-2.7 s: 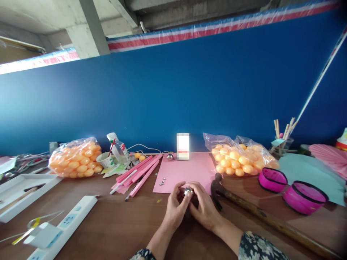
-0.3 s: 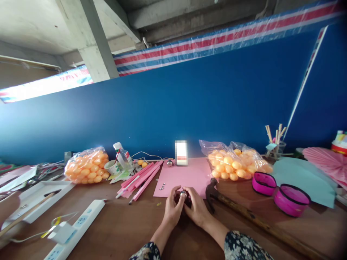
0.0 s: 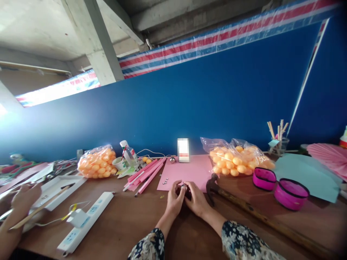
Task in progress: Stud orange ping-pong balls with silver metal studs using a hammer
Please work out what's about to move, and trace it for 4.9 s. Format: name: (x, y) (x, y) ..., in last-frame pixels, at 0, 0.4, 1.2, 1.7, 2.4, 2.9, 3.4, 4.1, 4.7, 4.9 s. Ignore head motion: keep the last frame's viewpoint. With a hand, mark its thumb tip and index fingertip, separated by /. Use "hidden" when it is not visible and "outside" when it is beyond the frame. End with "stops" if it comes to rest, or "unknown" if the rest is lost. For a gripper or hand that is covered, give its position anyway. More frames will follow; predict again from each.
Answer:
orange ping-pong ball with silver studs: (184, 187) (182, 187) (183, 188) (183, 189) (182, 190) (183, 190) (185, 191) (173, 189) stops

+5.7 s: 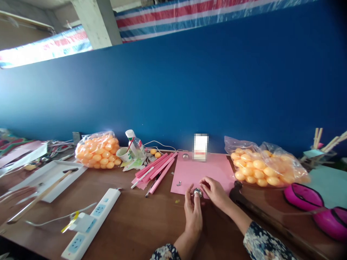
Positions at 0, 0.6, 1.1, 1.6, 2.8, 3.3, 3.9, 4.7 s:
orange ping-pong ball with silver studs: (197, 194) (203, 185) (207, 191) (202, 186) (205, 188) stops
small silver metal stud: (201, 185) (213, 187) (214, 188) (216, 189) (210, 189) (210, 190) (209, 189) hidden
left hand: (197, 193)/(194, 185) (200, 184)/(200, 178) (205, 190)/(204, 182) (199, 187)/(199, 180) (206, 191)/(200, 180) (207, 193)/(201, 181) stops
right hand: (202, 184)/(201, 185) (215, 186)/(212, 187) (217, 187)/(215, 189) (218, 187)/(217, 189) (213, 190)/(213, 193) stops

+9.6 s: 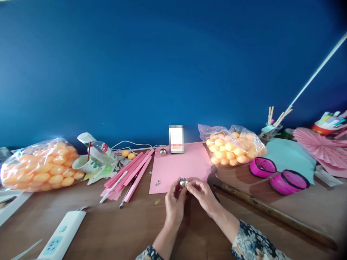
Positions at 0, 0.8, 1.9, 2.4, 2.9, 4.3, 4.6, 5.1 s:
right hand: (189, 185)/(188, 189) (189, 185)/(188, 189) (188, 186)/(188, 189) (187, 186)/(190, 186) (189, 184)/(189, 183) (203, 196)/(203, 187) (233, 195)/(231, 187) (234, 196)/(228, 188)

